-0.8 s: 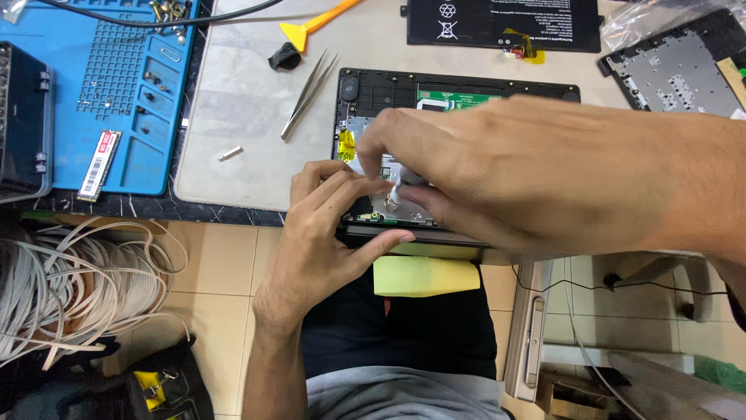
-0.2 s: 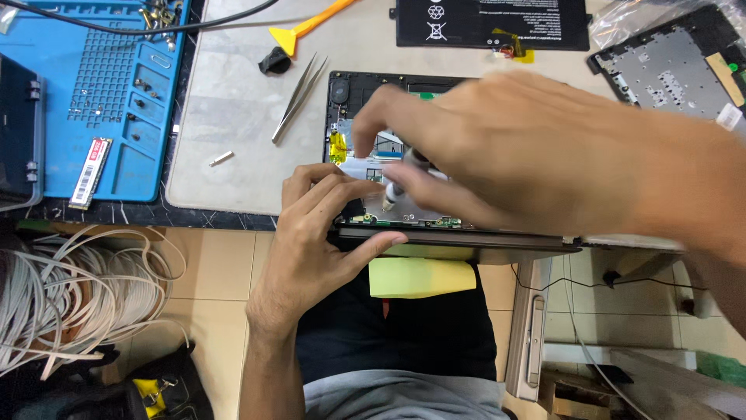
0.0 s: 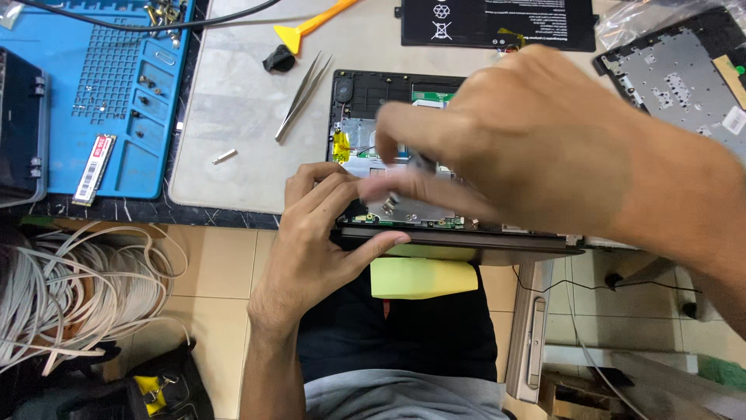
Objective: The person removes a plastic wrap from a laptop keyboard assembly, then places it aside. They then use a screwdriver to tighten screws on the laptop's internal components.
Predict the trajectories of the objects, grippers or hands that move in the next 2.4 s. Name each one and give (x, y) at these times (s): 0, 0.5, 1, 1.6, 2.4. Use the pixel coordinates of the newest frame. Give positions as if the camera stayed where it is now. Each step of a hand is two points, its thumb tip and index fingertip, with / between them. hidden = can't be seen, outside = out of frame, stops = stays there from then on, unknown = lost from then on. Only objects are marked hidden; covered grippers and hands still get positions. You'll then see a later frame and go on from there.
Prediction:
black and silver precision screwdriver: (417, 165) (410, 178) (401, 186) (396, 198) (413, 169)
right hand: (372, 188)/(422, 145) (437, 194)/(388, 159) (407, 151)/(397, 147) (374, 174)/(423, 157) (414, 203)/(388, 142)

